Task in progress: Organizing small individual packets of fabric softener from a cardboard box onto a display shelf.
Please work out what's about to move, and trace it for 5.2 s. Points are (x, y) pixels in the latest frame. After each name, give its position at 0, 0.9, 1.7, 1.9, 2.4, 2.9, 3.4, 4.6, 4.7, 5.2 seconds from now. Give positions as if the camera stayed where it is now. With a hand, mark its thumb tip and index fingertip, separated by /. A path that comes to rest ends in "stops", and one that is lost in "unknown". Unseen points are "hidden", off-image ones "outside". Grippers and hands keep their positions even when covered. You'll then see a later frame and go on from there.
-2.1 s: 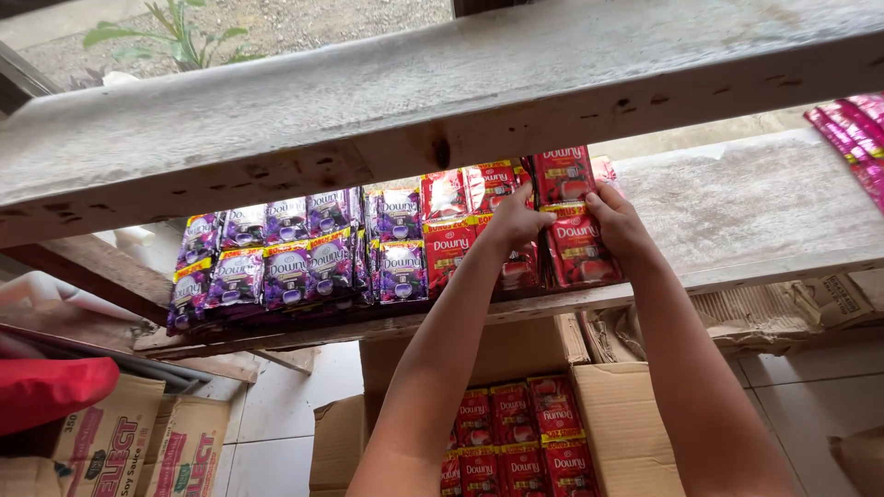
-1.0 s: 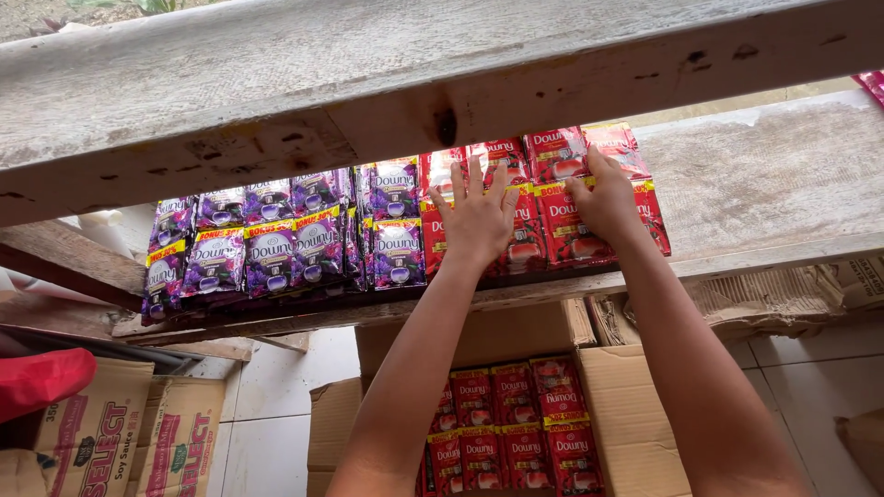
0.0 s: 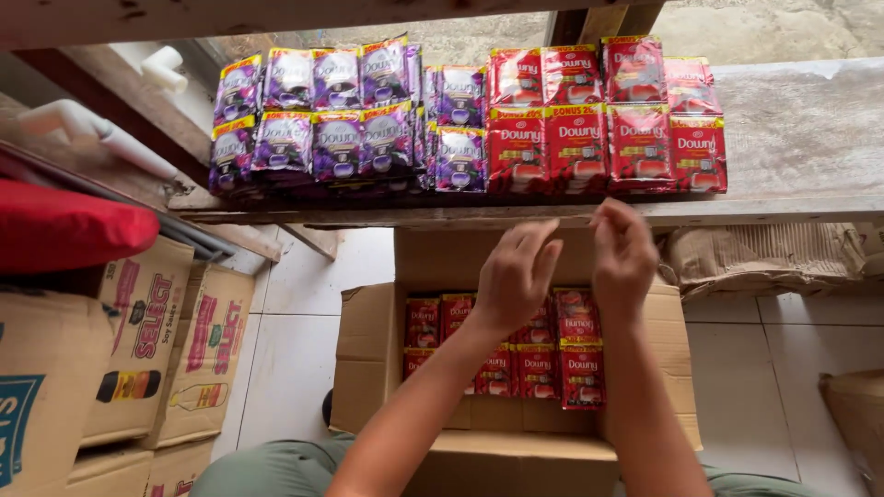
bundle of red Downy sachets: (421, 345) (421, 345) (421, 345) (417, 358) (427, 359) (424, 356) (442, 381) (437, 407) (448, 400) (490, 383)
left hand: (556, 244)/(552, 221) (412, 393)/(408, 398) (411, 393)/(418, 395) (405, 382)/(418, 392) (425, 390)/(417, 387) (421, 385)/(416, 383) (427, 367)/(410, 377) (388, 379)/(427, 360) (393, 374)/(430, 352) (472, 368)/(462, 342)
right hand: (603, 222)/(603, 208) (492, 401)/(485, 395) (468, 412)/(462, 406) (464, 406)/(459, 400) (449, 362)/(438, 371) (427, 354)/(425, 360) (450, 380)/(443, 375) (438, 386)/(434, 353) (448, 385)/(445, 347) (509, 365)/(509, 325)

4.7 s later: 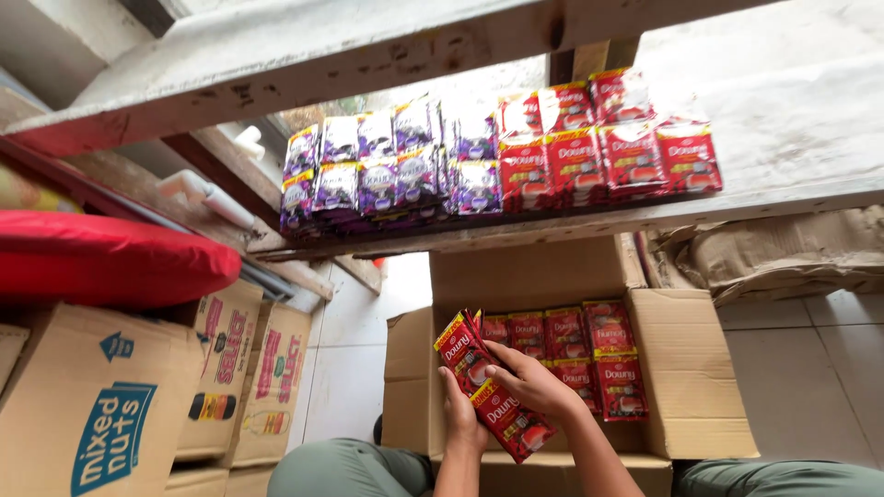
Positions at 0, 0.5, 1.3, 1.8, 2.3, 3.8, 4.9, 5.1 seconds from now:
bundle of red Downy sachets: (490, 387) (523, 361) (532, 331) (642, 214) (672, 130) (662, 138) (665, 158) (665, 158)
left hand: (442, 370)/(472, 353) (506, 348)/(497, 332) (503, 300)/(515, 304) (624, 173)/(618, 171) (651, 102)/(638, 110) (653, 136)/(637, 114) (634, 175)/(618, 148) (579, 244)/(578, 238)
right hand: (488, 369)/(484, 341) (537, 344)/(535, 314) (551, 338)/(552, 296) (673, 212)/(670, 187) (692, 115)/(682, 104) (685, 124)/(683, 109) (701, 134)/(698, 116) (652, 186)/(643, 171)

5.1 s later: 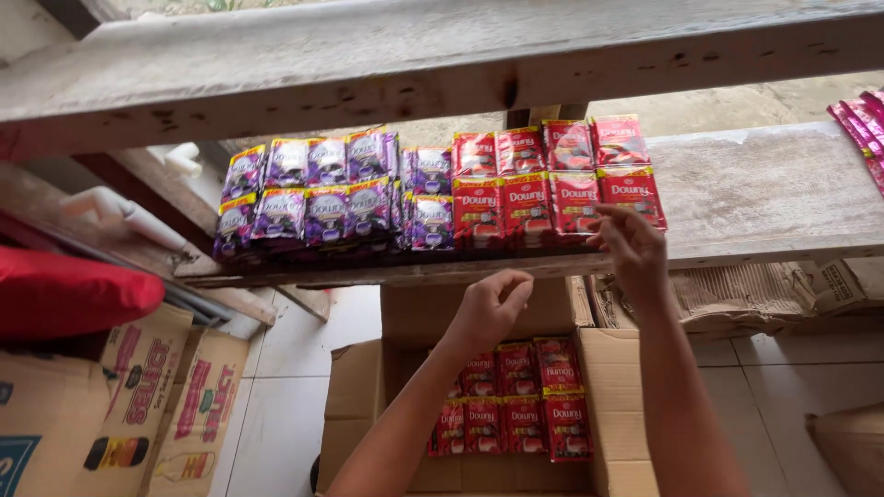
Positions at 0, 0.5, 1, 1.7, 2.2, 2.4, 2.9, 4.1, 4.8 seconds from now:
bundle of red Downy sachets: (447, 414) (447, 414) (434, 399) (436, 420) (435, 440) (439, 446) (434, 439) (437, 341) (470, 175)
left hand: (527, 283)/(527, 274) (417, 375)/(424, 372) (421, 413)/(410, 404) (425, 421)/(425, 431) (422, 444)/(417, 446) (431, 451)/(420, 452) (421, 432)/(427, 430) (412, 329)/(406, 294) (452, 159)/(452, 144)
right hand: (605, 225)/(597, 208) (473, 392)/(465, 383) (447, 426)/(445, 410) (446, 443)/(450, 418) (443, 426)/(449, 423) (439, 430)/(442, 432) (440, 428)/(439, 421) (456, 331)/(451, 318) (485, 160)/(479, 154)

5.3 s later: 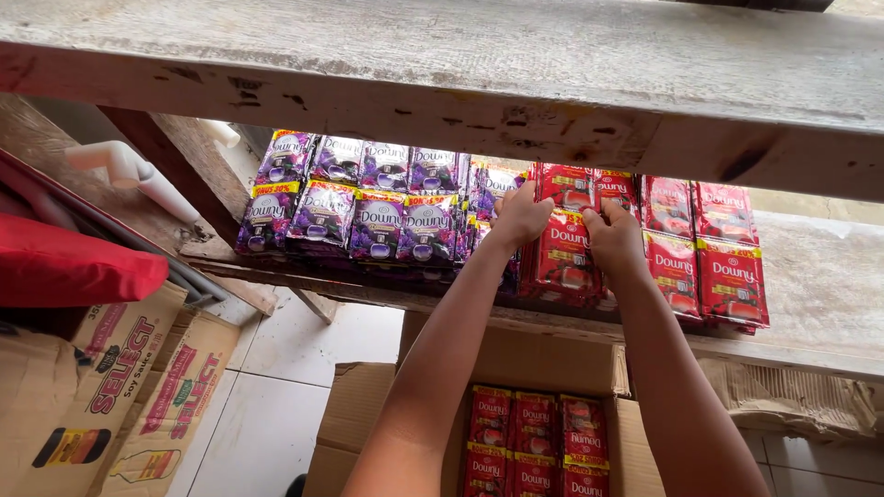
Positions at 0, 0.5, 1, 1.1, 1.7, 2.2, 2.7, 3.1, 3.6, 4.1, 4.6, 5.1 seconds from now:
left hand: (551, 203)/(541, 194) (544, 200)/(526, 185) (548, 199)/(529, 186) (547, 199)/(528, 185) (547, 202)/(541, 186) (549, 203)/(534, 188) (540, 208)/(536, 194) (541, 212)/(539, 185) (547, 202)/(532, 185) (547, 199)/(547, 188) (544, 199)/(536, 184) (541, 205)/(535, 203)
right hand: (588, 208)/(580, 206) (600, 218)/(602, 197) (625, 215)/(615, 198) (635, 215)/(613, 201) (647, 216)/(611, 199) (652, 215)/(614, 200) (628, 195)/(603, 178) (622, 213)/(603, 197) (638, 214)/(613, 201) (637, 204)/(607, 189) (660, 209)/(626, 187) (660, 205)/(625, 186)

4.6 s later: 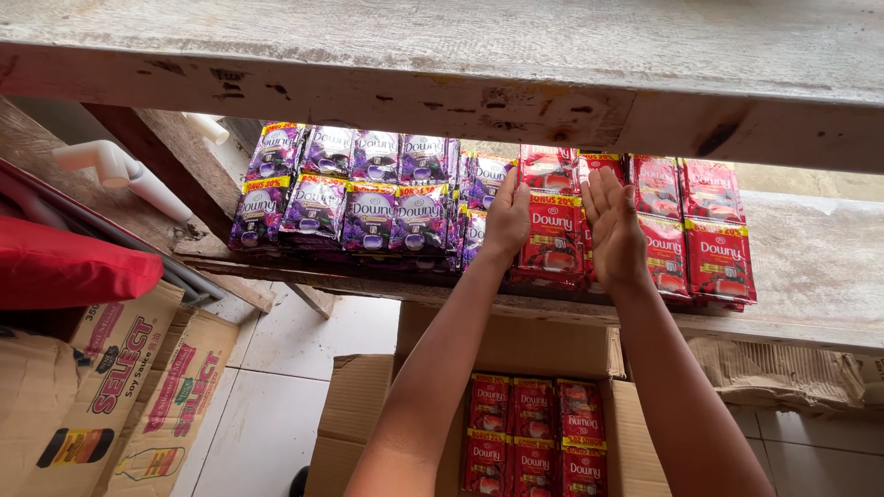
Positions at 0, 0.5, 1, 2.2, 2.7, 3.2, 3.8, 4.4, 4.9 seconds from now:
left hand: (523, 184)/(516, 169) (521, 190)/(517, 188) (518, 183)/(514, 186) (531, 177)/(520, 175) (510, 172)/(511, 168) (520, 196)/(511, 182) (530, 189)/(517, 177) (540, 198)/(515, 179) (535, 192)/(516, 184)
right hand: (634, 189)/(603, 169) (634, 185)/(602, 168) (644, 188)/(613, 172) (624, 186)/(595, 174) (630, 188)/(597, 172) (618, 187)/(587, 171) (611, 197)/(585, 179) (568, 215)/(569, 190) (620, 201)/(605, 180)

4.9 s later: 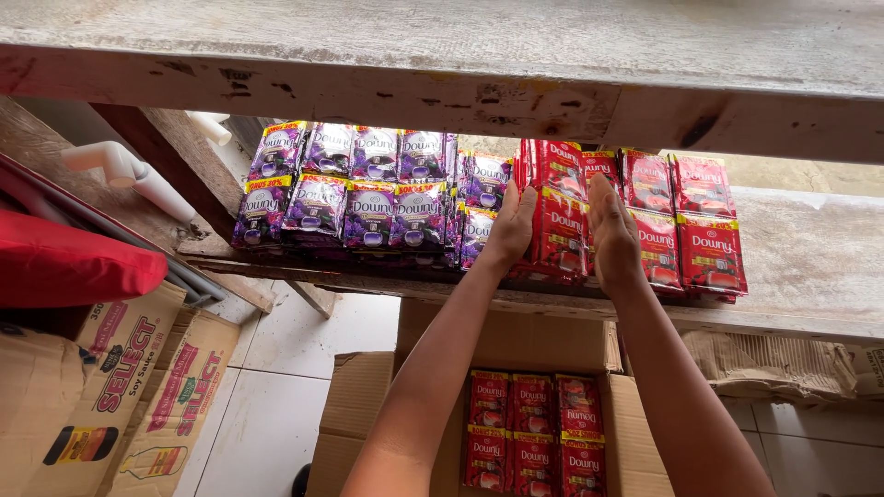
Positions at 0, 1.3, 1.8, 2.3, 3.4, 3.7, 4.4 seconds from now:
bundle of red Downy sachets: (557, 202) (585, 211) stops
bundle of red Downy sachets: (486, 427) (486, 427) (472, 437) (470, 443) (497, 441) (495, 438) (501, 411)
left hand: (529, 188)/(510, 180) (482, 413)/(483, 416) (486, 462)/(482, 454) (490, 466)/(481, 473) (468, 470)/(472, 469) (470, 481)/(471, 475) (460, 455)/(472, 458)
right hand: (612, 195)/(598, 175) (533, 442)/(524, 432) (513, 489)/(520, 473) outside/(511, 484) (503, 441)/(507, 438) (491, 446)/(504, 445) (500, 424)/(498, 427)

